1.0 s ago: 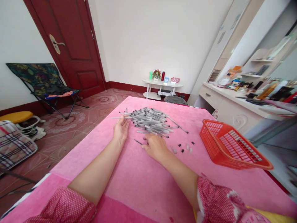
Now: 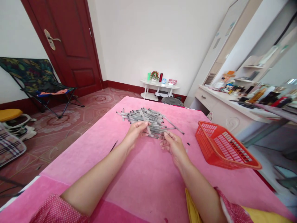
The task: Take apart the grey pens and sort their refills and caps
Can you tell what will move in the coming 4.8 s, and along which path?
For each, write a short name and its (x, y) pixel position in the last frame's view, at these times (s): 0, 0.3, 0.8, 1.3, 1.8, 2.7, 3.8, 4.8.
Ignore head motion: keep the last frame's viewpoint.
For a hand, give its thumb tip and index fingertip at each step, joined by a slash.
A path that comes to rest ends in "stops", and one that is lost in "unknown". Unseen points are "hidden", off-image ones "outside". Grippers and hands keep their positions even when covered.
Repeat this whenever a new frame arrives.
grey translucent pen barrel: (145, 126) (161, 141) (186, 142) (220, 134) hidden hidden hidden hidden
grey translucent pen barrel: (174, 126) (174, 126) (174, 126) (174, 126) (173, 124) (152, 131) (153, 149) (152, 135)
left hand: (149, 123)/(150, 125) (165, 144)/(157, 148) (163, 146)/(159, 152) (162, 148)/(158, 153) (161, 148)/(159, 153) (151, 128)/(155, 126) (157, 143)/(159, 150) (149, 130)/(148, 129)
right hand: (164, 132)/(162, 134) (161, 136)/(162, 139) (186, 135)/(187, 134) (220, 127)/(223, 126) (182, 134)/(179, 129) (162, 138)/(158, 137) (184, 127)/(179, 128) (160, 138)/(159, 147)

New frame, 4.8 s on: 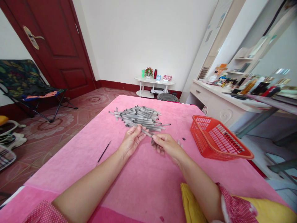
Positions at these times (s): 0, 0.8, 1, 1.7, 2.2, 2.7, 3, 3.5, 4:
grey translucent pen barrel: (146, 133) (146, 132) (145, 132) (146, 131) (145, 132) (145, 132) (147, 134) (111, 108) (136, 125)
thin black ink refill: hidden hidden hidden hidden hidden hidden hidden (132, 148) (113, 160)
small black pen end cap: hidden (155, 136) (155, 136) (154, 136) (153, 136) (164, 136) (166, 136) (171, 146) (171, 146)
left hand: (141, 128)/(141, 127) (144, 130)/(142, 129) (143, 130)/(142, 129) (144, 130)/(143, 129) (145, 131)/(143, 129) (142, 128)/(141, 129) (145, 130)/(144, 130) (115, 106)/(117, 108) (135, 115)/(136, 118)
right hand: (152, 135)/(152, 145) (155, 133)/(155, 140) (153, 136)/(156, 139) (153, 139)/(156, 140) (154, 137)/(155, 143) (163, 138)/(165, 142) (165, 138)/(167, 140) (140, 161)/(142, 166) (144, 133)/(143, 139)

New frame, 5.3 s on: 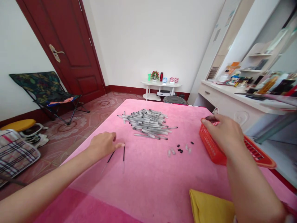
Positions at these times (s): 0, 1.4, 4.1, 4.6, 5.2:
grey translucent pen barrel: hidden (154, 137) hidden (156, 123) (158, 135)
left hand: (124, 144)/(115, 142) (145, 132)/(140, 136) unknown
right hand: (203, 120)/(206, 121) (163, 139)/(160, 138) unknown

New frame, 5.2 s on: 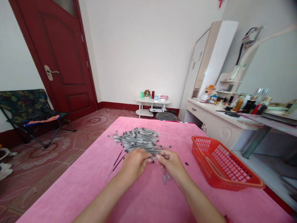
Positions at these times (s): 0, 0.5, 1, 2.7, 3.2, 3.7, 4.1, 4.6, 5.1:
grey translucent pen barrel: (151, 159) (152, 159) (150, 160) (148, 163) (148, 164) (148, 164) (148, 162) (147, 167) (152, 162)
left hand: (151, 160)/(152, 161) (150, 160)/(150, 164) (147, 158)/(145, 165) (148, 162)/(144, 171) (151, 162)/(145, 173) unknown
right hand: (156, 155)/(159, 160) (157, 156)/(159, 160) (154, 159)/(153, 158) (153, 161)/(151, 168) (152, 165)/(151, 172) (151, 165)/(152, 173) (152, 161)/(151, 167) (154, 166)/(151, 171) (155, 157)/(158, 166)

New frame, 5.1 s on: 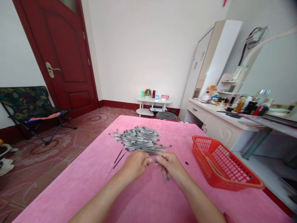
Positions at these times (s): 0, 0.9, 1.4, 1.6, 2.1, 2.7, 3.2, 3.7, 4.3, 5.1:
grey translucent pen barrel: (152, 160) (154, 145) (147, 153) (145, 151) (143, 152) (151, 156) (152, 152) (153, 156) stops
small clear pen cap: hidden hidden hidden hidden (161, 154) (170, 148) hidden hidden hidden hidden
left hand: (152, 159)/(147, 167) (151, 150)/(152, 150) (149, 150)/(150, 151) (149, 151)/(149, 151) (142, 146)/(142, 146) (154, 158)/(155, 157) (143, 161)/(151, 154) (144, 161)/(152, 157) stops
right hand: (156, 155)/(158, 164) (163, 150)/(163, 155) (153, 158)/(149, 167) (151, 160)/(149, 170) (162, 156)/(162, 159) (170, 151)/(168, 151) (163, 150)/(165, 158) (161, 155)/(163, 159) (162, 155)/(163, 160) (162, 159)/(162, 157)

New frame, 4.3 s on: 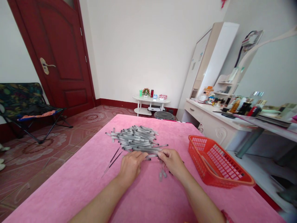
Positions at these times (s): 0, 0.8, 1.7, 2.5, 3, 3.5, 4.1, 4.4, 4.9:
grey translucent pen barrel: (149, 155) (150, 157) (150, 153) (141, 151) (142, 148) (106, 124) (124, 134) (144, 155) (174, 157)
thin black ink refill: hidden hidden hidden hidden hidden (129, 171) (112, 170) (103, 169) (103, 169)
left hand: (140, 159)/(148, 155) (141, 159)/(148, 156) (140, 159)/(148, 155) (141, 148)/(143, 150) (146, 151)/(143, 156) (111, 125)/(113, 131) (128, 132)/(126, 140) (149, 159)/(142, 163) (153, 167)/(146, 175)
right hand: (158, 153)/(159, 159) (158, 158)/(158, 156) (158, 151)/(158, 157) (148, 160)/(151, 168) (147, 164)/(147, 169) (138, 179)/(141, 183) (131, 161)/(129, 167) (150, 150)/(148, 152) (170, 145)/(176, 152)

